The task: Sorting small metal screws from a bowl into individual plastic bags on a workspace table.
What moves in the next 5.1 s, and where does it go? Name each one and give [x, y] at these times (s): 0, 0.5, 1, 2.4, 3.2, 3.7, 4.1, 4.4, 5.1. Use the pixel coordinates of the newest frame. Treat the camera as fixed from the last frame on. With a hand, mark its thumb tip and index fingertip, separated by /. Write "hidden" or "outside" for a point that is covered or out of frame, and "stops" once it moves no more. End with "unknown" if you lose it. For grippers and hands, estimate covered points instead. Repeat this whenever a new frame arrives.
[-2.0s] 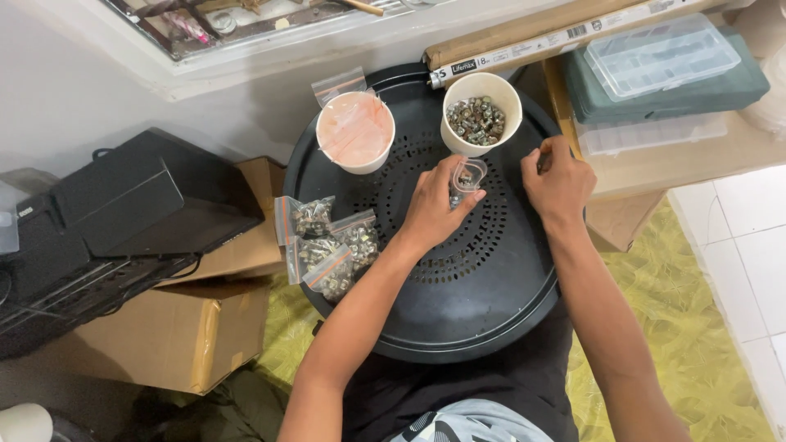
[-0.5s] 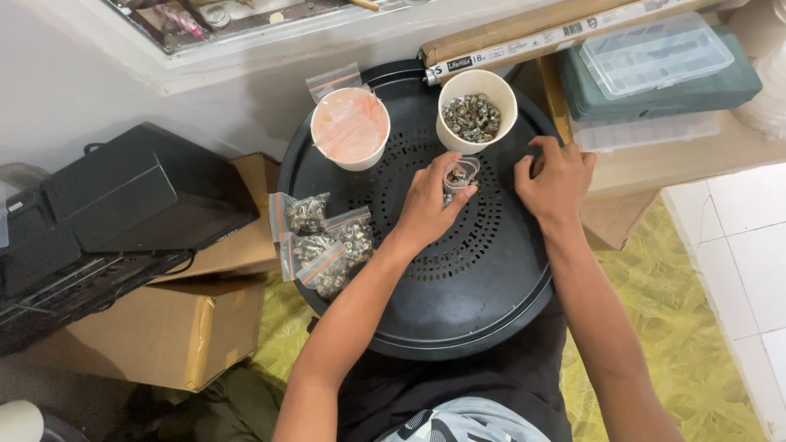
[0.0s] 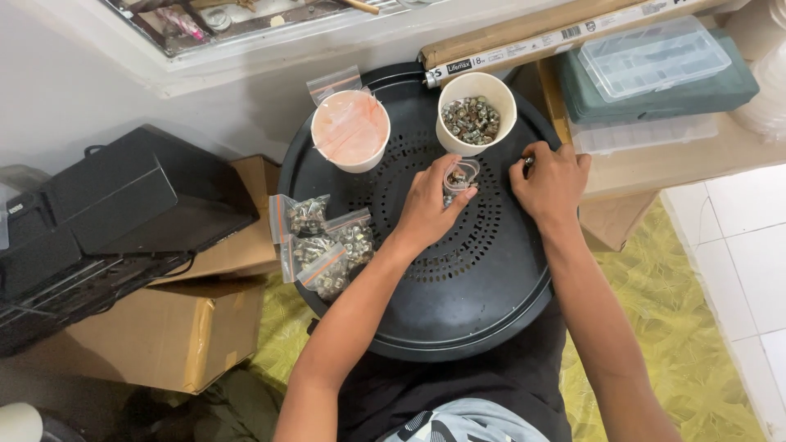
small metal screw: hidden hidden hidden hidden hidden [481, 181] [507, 165] [496, 184] [483, 180]
left hand: [474, 190]/[459, 159] [475, 188]/[459, 157] [474, 188]/[459, 158] [465, 192]/[454, 162] [466, 194]/[459, 170] [465, 194]/[459, 169] [466, 194]/[457, 168] [467, 194]/[457, 174] [474, 203]/[465, 176]
right hand: [525, 162]/[529, 157] [528, 153]/[532, 152] [504, 159]/[507, 158] [471, 193]/[470, 177] [473, 190]/[471, 174] [475, 190]/[477, 170] [508, 170]/[509, 152] [494, 186]/[497, 165] [488, 185]/[484, 170]

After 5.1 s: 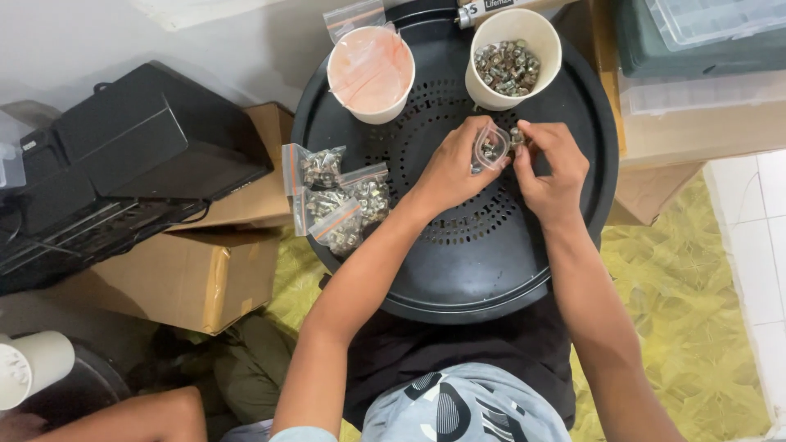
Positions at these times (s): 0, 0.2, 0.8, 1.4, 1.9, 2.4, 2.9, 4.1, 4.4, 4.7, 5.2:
small metal screw: [513, 145] [513, 145] [513, 145] [513, 145] [513, 145] [513, 145] [519, 130] [526, 119] [517, 130] [516, 140] hidden
right hand: [521, 141]/[518, 123] [508, 143]/[516, 129] [532, 145]/[524, 128] [522, 161]/[513, 132] [510, 156]/[511, 139] [509, 153]/[512, 141] [514, 138]/[516, 122] [537, 119]/[543, 108] [520, 134]/[531, 128] [512, 145]/[526, 141] [511, 141]/[522, 137]

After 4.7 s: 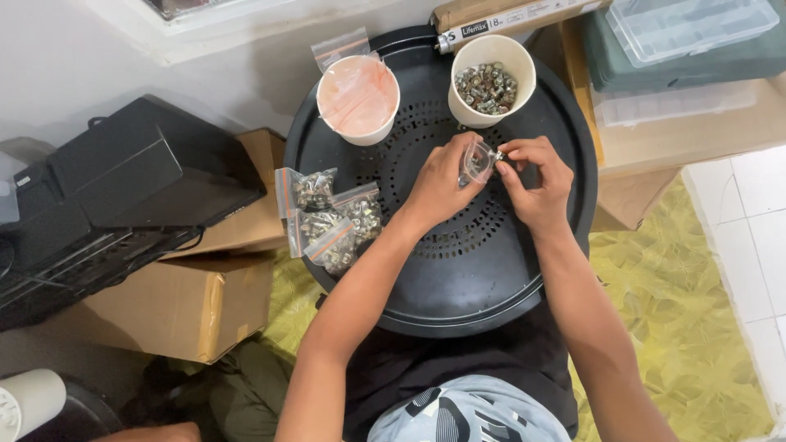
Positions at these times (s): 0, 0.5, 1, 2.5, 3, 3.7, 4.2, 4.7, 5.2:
left hand: [488, 172]/[483, 138] [488, 174]/[484, 140] [482, 171]/[481, 138] [474, 161]/[479, 145] [487, 169]/[476, 150] stops
right hand: [496, 161]/[509, 157] [494, 157]/[504, 153] [499, 149]/[494, 141] [494, 152]/[494, 146] [498, 151]/[495, 143] [495, 149]/[493, 137] [497, 158]/[499, 153] stops

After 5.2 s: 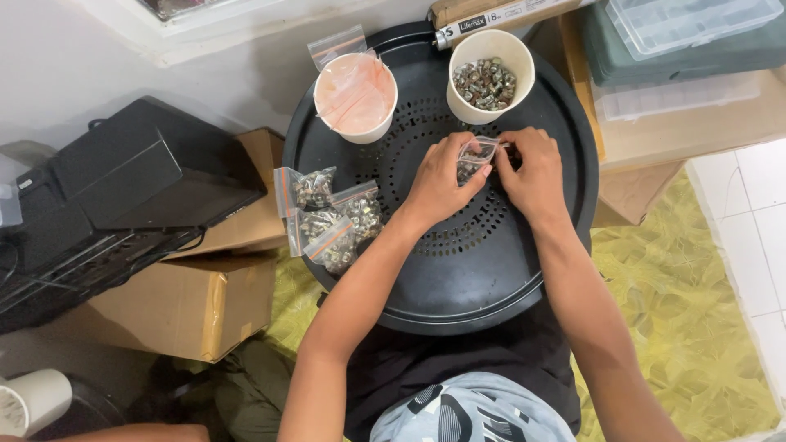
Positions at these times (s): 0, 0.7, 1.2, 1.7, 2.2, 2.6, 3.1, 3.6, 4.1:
left hand: [486, 168]/[477, 146] [488, 168]/[478, 146] [488, 168]/[478, 145] [488, 168]/[477, 146] [490, 170]/[479, 144] [493, 172]/[480, 145] [491, 174]/[480, 147] [492, 173]/[480, 146] [470, 147]/[486, 145]

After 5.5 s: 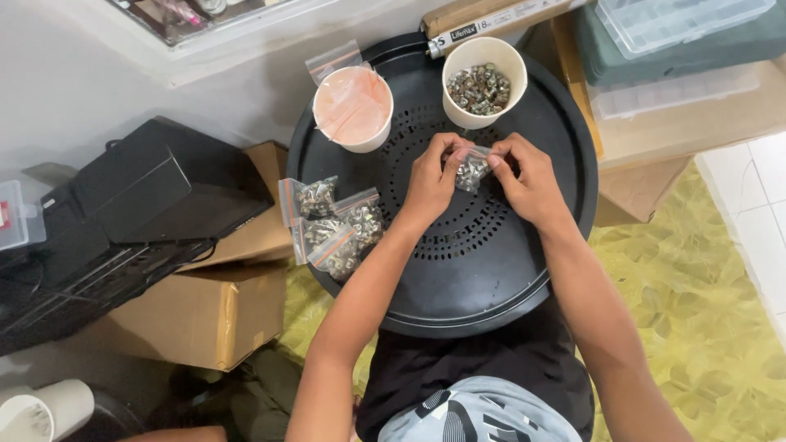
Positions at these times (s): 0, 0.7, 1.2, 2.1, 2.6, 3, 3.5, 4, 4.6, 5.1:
small zip bag of screws: [473, 171] [483, 163] [488, 161] [480, 167] [484, 165] [487, 169] [493, 180] [464, 223] [376, 264] [366, 265]
left hand: [462, 148]/[464, 150] [464, 150]/[465, 153] [470, 158]/[472, 160] [467, 156]/[465, 156] [461, 150]/[463, 155] [460, 151]/[461, 157] [462, 184]/[460, 180] [441, 237]/[439, 240] [360, 270]/[358, 276] [351, 267]/[353, 267]
right hand: [491, 154]/[490, 157] [491, 154]/[490, 155] [487, 158]/[486, 160] [486, 158]/[487, 161] [493, 153]/[493, 159] [499, 152]/[497, 156] [494, 153]/[490, 153] [453, 210]/[447, 212] [422, 273]/[413, 277] [418, 280]/[384, 281]

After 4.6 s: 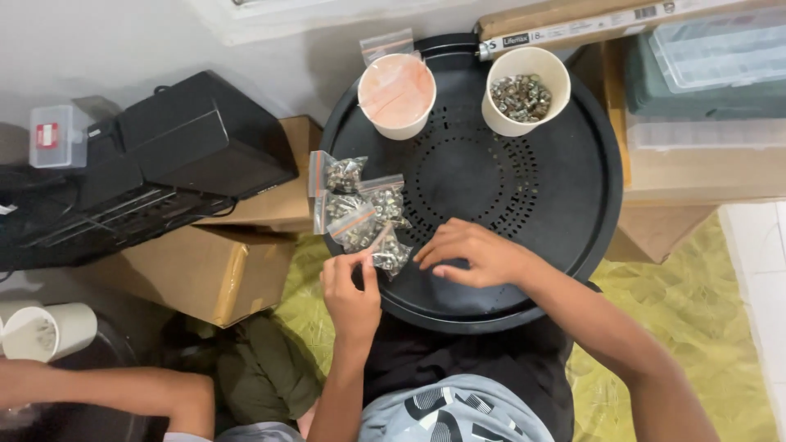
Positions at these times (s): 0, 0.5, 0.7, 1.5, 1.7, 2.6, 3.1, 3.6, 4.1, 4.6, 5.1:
small zip bag of screws: [389, 252] [381, 249] [379, 247] [383, 241] [374, 243] stops
empty clear zip bag: hidden hidden hidden hidden hidden [380, 86] [382, 55] [480, 161] [500, 187] [494, 185] [500, 180]
left hand: [369, 258]/[366, 263] [362, 253]/[364, 253] [359, 245]/[360, 247] [364, 223]/[359, 220] [365, 195]/[356, 182] [353, 93]/[344, 70] [354, 102]/[335, 72] [442, 166]/[436, 138] [503, 172]/[492, 180] [498, 182]/[489, 179] [496, 162]/[494, 172]
right hand: [430, 269]/[420, 272] [424, 277]/[391, 271] [419, 274]/[390, 266] [421, 261]/[401, 256] [423, 246]/[418, 245] [396, 56]/[390, 57] [420, 32]/[408, 29] [522, 120]/[511, 127] [524, 165]/[517, 158] [509, 177]/[503, 170] [507, 178]/[511, 181]

